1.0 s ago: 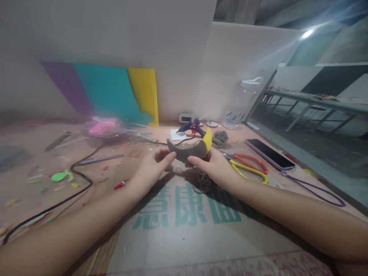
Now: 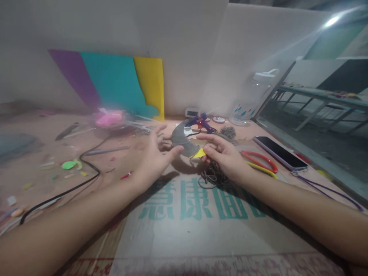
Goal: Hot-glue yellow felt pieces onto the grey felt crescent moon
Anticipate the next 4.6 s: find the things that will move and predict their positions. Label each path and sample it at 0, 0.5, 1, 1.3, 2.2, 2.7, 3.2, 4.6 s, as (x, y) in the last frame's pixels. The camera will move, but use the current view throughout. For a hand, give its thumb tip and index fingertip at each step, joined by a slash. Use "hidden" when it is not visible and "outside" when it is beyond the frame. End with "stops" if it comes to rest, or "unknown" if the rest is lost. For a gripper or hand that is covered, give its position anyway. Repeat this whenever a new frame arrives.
grey yarn-wrapped crescent moon with yellow tip: (182, 143) (180, 146) (177, 142) (176, 141) (185, 145) (190, 156) (185, 151) (192, 162)
left hand: (185, 148)/(171, 127) (187, 150)/(174, 130) (181, 149)/(177, 148) (180, 150)/(177, 149) (182, 143)/(170, 132) (187, 159)/(182, 163) (183, 151)/(183, 157) (185, 164)/(190, 167)
right hand: (202, 148)/(196, 139) (202, 149)/(191, 143) (200, 147)/(201, 145) (202, 145)/(200, 143) (200, 143)/(204, 153) (200, 147)/(203, 155) (200, 155)/(196, 156) (206, 164)/(197, 160)

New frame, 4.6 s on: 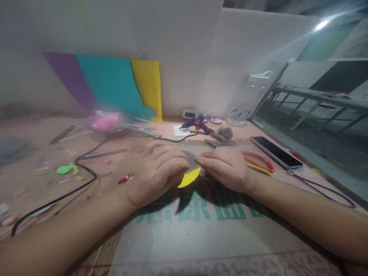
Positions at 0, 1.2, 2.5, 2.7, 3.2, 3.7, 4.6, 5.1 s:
grey yarn-wrapped crescent moon with yellow tip: (190, 164) (194, 173) (184, 163) (184, 164) (181, 163) (180, 163) (183, 163) (184, 163)
left hand: (183, 166)/(188, 168) (191, 173)/(190, 179) (183, 157)/(185, 162) (183, 157)/(185, 162) (181, 152)/(182, 158) (180, 151)/(182, 156) (182, 153)/(183, 159) (182, 152)/(183, 149)
right hand: (203, 165)/(195, 162) (198, 169)/(196, 171) (191, 158)/(194, 161) (190, 160)/(193, 163) (196, 159)/(196, 158) (200, 156)/(197, 157) (192, 156)/(194, 156) (190, 159)/(191, 164)

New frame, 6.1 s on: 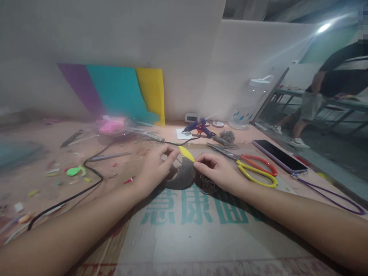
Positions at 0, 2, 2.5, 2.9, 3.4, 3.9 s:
grey yarn-wrapped crescent moon with yellow tip: (185, 174) (190, 158) (186, 154) (183, 155) (188, 161) (190, 162)
left hand: (179, 151)/(177, 157) (187, 159)/(186, 160) (183, 154)/(183, 155) (180, 153)/(181, 156) (184, 159)/(183, 163) (187, 160)/(186, 163)

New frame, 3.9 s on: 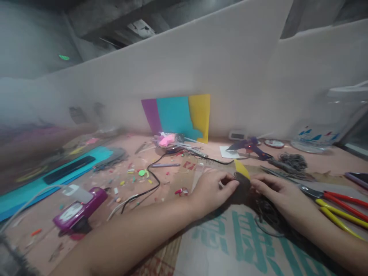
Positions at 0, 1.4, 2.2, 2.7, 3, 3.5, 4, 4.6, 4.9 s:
grey yarn-wrapped crescent moon with yellow tip: (241, 186) (235, 199) (235, 198) (240, 187) (237, 189) (236, 190) (233, 190) (237, 188) (237, 189)
left hand: (238, 183)/(236, 187) (231, 178)/(228, 182) (229, 175)/(228, 177) (236, 182)/(235, 179) (234, 180)/(235, 174) (232, 173)/(232, 178) (226, 173)/(225, 171) (234, 180)/(236, 177) (236, 177)/(239, 181)
right hand: (246, 181)/(246, 187) (244, 187)/(246, 192) (243, 186)/(246, 192) (247, 183)/(251, 190) (245, 186)/(247, 192) (245, 187)/(246, 193) stops

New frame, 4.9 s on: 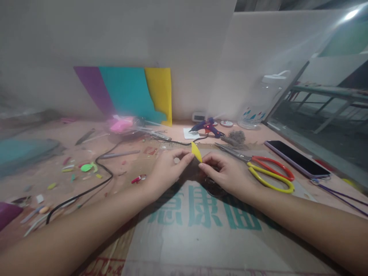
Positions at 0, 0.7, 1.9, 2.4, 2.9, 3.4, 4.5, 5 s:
grey yarn-wrapped crescent moon with yellow tip: (194, 166) (195, 166) (191, 151) (193, 150) (193, 151) (196, 151) (188, 145) (184, 141)
loose tangle of grey yarn: (214, 186) (214, 186) (214, 186) (214, 186) (214, 186) (214, 186) (214, 186) (221, 179)
left hand: (193, 154)/(196, 157) (194, 157)/(192, 156) (191, 153)/(191, 163) (196, 158)/(197, 162) (192, 154)/(187, 166) (193, 155)/(188, 168) (189, 148)/(183, 158) (184, 145)/(181, 155)
right hand: (200, 164)/(201, 169) (199, 164)/(200, 168) (203, 166)/(197, 149) (211, 152)/(203, 149) (204, 160)/(202, 159) (201, 165)/(202, 168) (221, 157)/(216, 154) (221, 184)/(215, 171)

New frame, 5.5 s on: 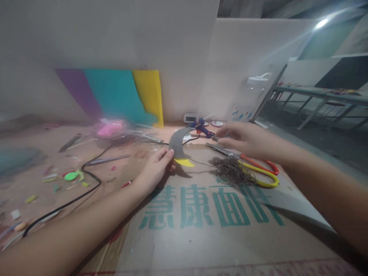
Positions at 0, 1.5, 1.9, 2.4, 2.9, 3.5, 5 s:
grey yarn-wrapped crescent moon with yellow tip: (177, 145) (187, 153) (186, 152) (185, 152) (185, 152) (181, 147) (167, 147)
left hand: (176, 150)/(173, 159) (186, 163)/(179, 172) (186, 162)/(179, 172) (186, 158)/(180, 166) (186, 161)/(177, 170) (184, 155)/(178, 166) (177, 152)/(172, 164)
right hand: (213, 143)/(211, 141) (191, 164)/(194, 171) (190, 166)/(193, 169) (191, 167)/(191, 171) (192, 163)/(195, 174) (193, 165)/(193, 169) unknown

